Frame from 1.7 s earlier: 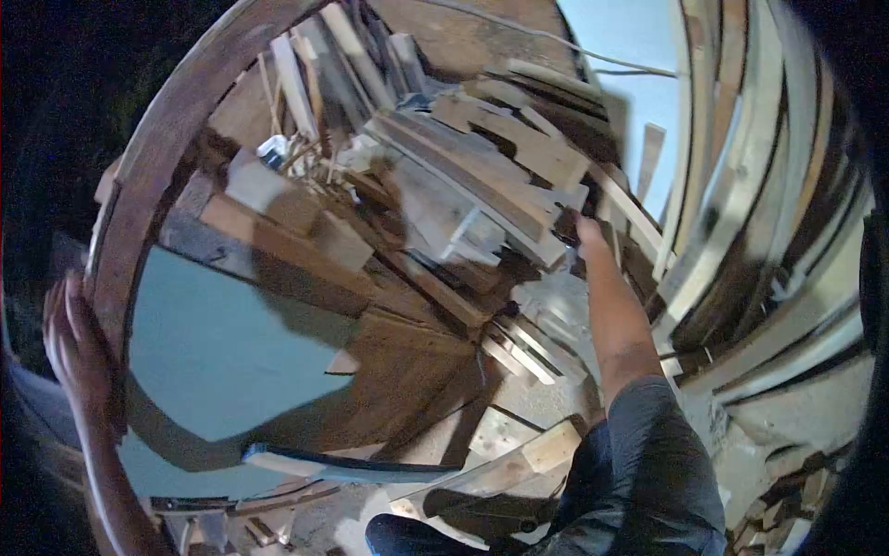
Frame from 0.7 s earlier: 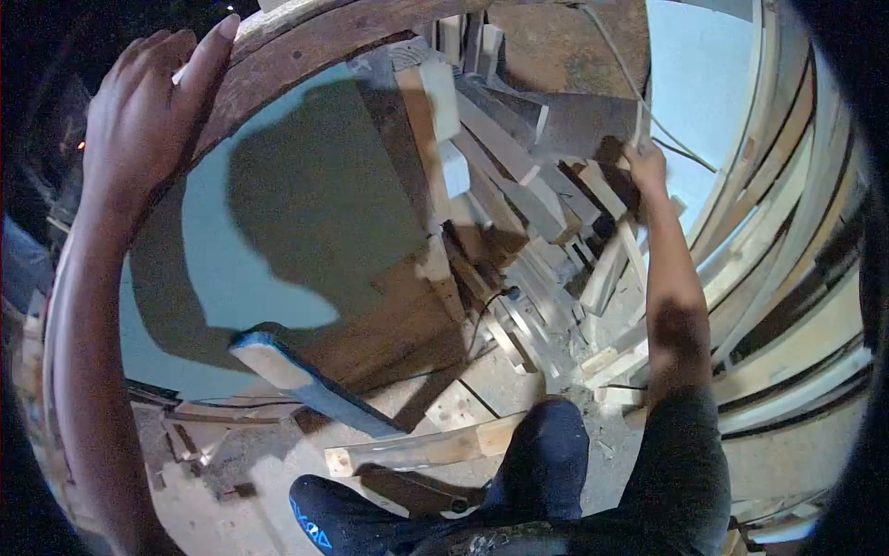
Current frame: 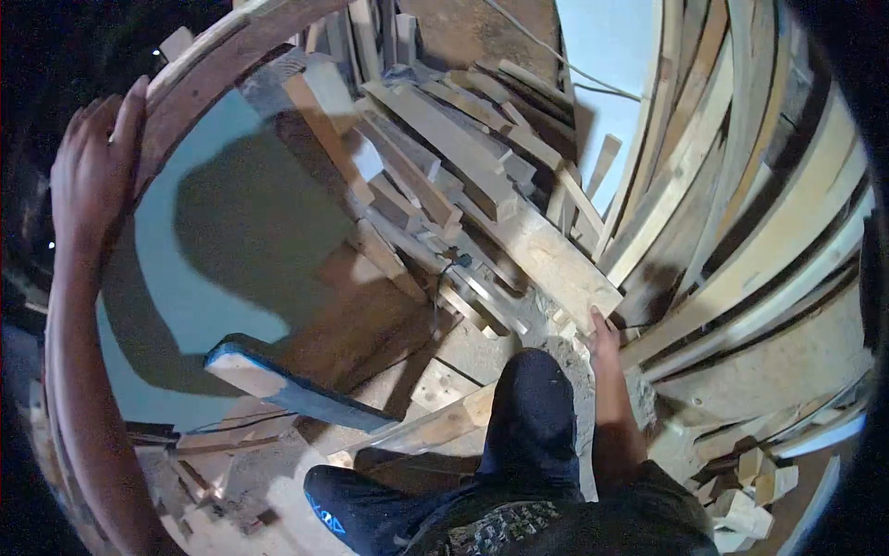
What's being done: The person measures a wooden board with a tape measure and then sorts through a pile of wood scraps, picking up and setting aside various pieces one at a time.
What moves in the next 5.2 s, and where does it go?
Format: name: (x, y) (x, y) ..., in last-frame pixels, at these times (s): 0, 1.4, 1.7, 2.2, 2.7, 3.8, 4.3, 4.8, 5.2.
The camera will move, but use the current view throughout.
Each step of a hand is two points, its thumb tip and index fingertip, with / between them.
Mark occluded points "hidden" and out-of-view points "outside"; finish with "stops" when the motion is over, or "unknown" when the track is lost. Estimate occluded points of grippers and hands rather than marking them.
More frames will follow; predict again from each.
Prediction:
long wide wooden plank: (535, 250) (603, 207) (658, 213) (754, 303) (802, 410) (722, 296) stops
thick squared wooden beam: (442, 146) (442, 146) (442, 146) (442, 146) (442, 146) (442, 146) (431, 138) (398, 158) (399, 164)
left hand: (115, 125)/(135, 80) (108, 118)/(98, 148) (105, 126)/(98, 155) (94, 138)/(91, 162) (118, 96)/(113, 94) (117, 121)/(122, 88) (101, 135)/(110, 96) (98, 134)/(106, 98) (96, 125)/(91, 116)
right hand: (594, 308)/(593, 310) (685, 254)/(708, 236) (758, 253)/(787, 233) unknown

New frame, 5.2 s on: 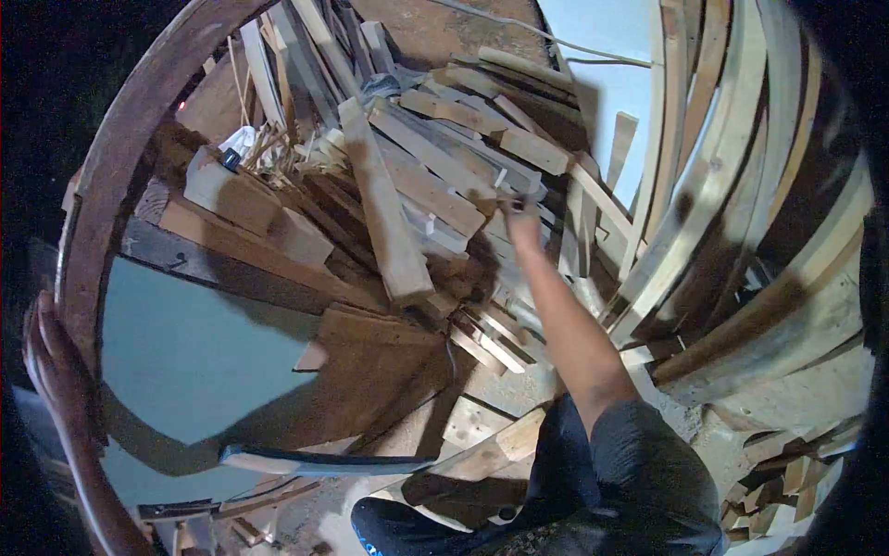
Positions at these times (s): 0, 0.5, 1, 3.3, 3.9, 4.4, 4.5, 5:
pale wooden batten: (431, 156) (431, 156) (431, 156) (431, 156) (431, 156) (452, 163) (451, 164) (445, 136)
right hand: (498, 202)/(511, 196) (484, 170)/(484, 165) (477, 135)/(481, 111) unknown

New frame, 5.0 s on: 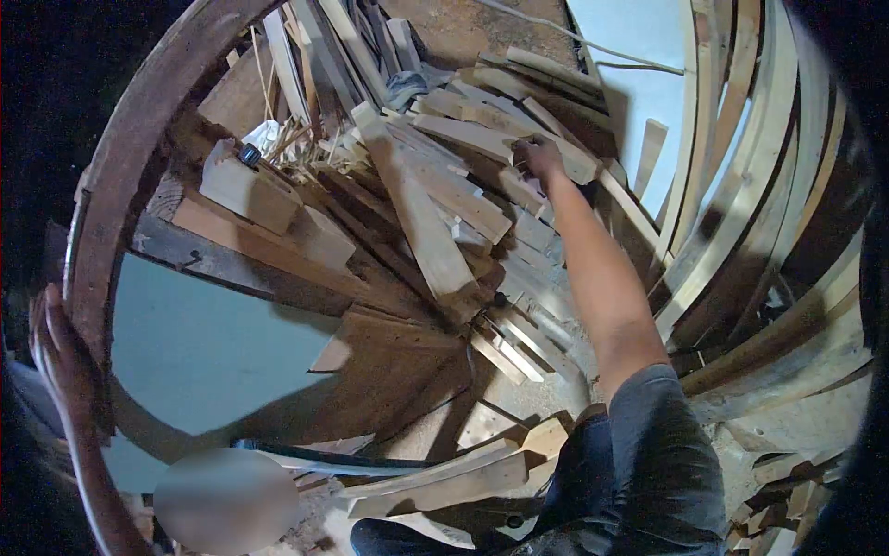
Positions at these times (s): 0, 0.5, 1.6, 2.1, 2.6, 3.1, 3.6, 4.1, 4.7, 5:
pale wooden batten: (472, 138) (499, 120) (519, 119) stops
short tan wooden board: (461, 197) (461, 197) (461, 197) (464, 203) (364, 168) (396, 170) (417, 224) stops
flat pale wooden board: hidden hidden hidden hidden hidden hidden hidden (409, 157) (437, 187) (453, 198)
left hand: (55, 310)/(47, 288) (57, 312)/(48, 286) (41, 339)/(28, 306) (45, 334)/(33, 305) (51, 322)/(42, 298) (52, 316)/(42, 297) (50, 320)/(41, 296) (45, 323)/(34, 303) (55, 306)/(48, 280) (59, 310)/(53, 276)
right hand: (515, 141)/(521, 145) (591, 127)/(586, 129) (501, 216)/(498, 198) (496, 199)/(483, 203) (350, 230)/(362, 198) (401, 216)/(418, 205) (486, 198)/(494, 195) (422, 191)/(439, 183) (465, 182)/(462, 190) (503, 205)/(494, 205)

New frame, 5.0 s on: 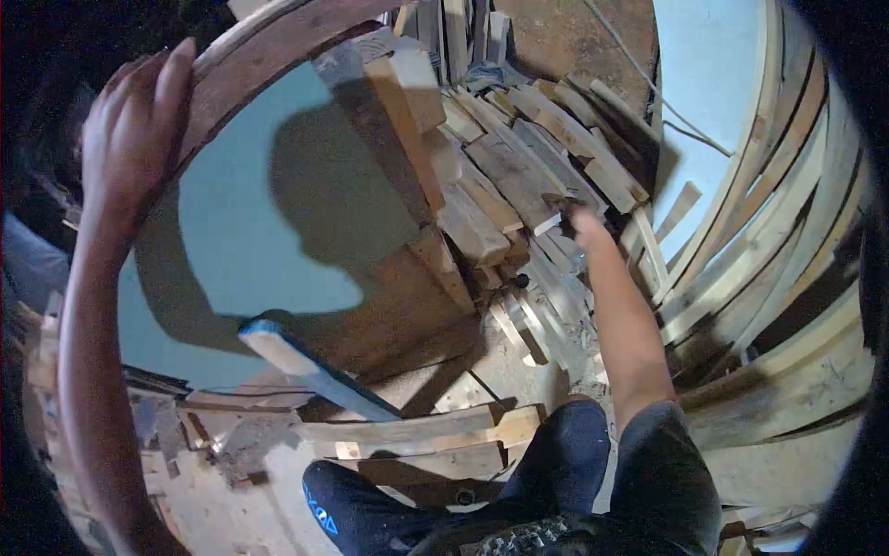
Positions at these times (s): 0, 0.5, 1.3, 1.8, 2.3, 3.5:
flat pale wooden board: (517, 181) (477, 289) (414, 442) stops

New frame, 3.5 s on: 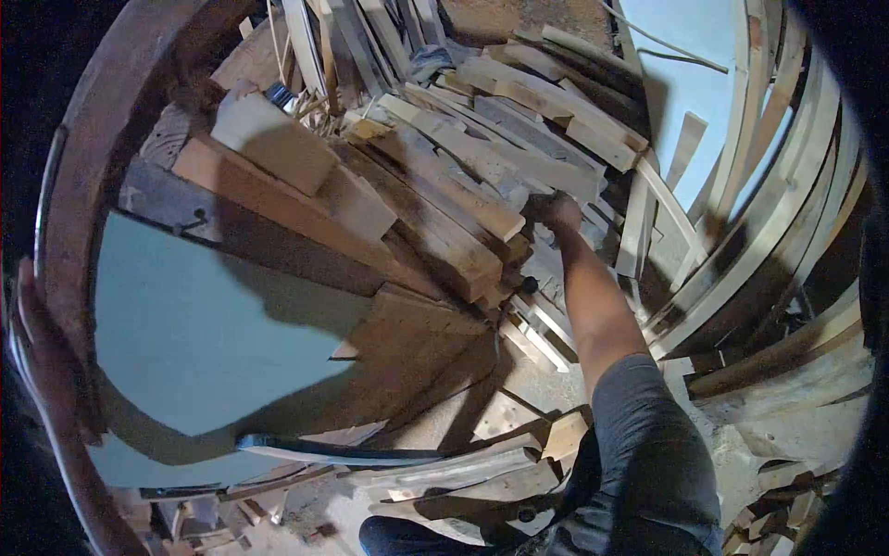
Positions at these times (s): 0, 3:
right hand: (539, 205)/(553, 203) (572, 189)/(585, 171)

